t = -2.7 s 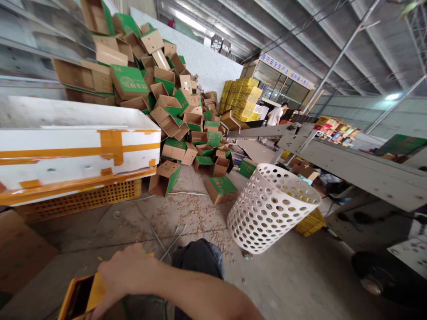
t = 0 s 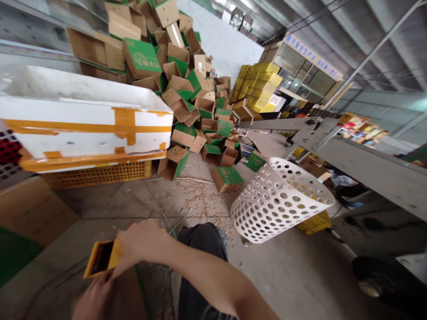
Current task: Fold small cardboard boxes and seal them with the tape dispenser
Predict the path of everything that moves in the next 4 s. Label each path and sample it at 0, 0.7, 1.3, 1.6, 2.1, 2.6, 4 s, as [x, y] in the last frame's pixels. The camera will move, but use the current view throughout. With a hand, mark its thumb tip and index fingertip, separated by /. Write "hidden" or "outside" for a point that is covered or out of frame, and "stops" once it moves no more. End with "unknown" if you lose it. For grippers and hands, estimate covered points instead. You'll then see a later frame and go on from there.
yellow tape dispenser: [107, 257] [108, 240] [106, 242] [106, 242] [105, 241] [112, 240] [110, 241]
right hand: [113, 274]/[125, 243] [114, 257]/[123, 230] [113, 256]/[122, 231] [113, 257]/[122, 231] [112, 257]/[122, 231] [119, 254]/[127, 230] [116, 256]/[124, 231]

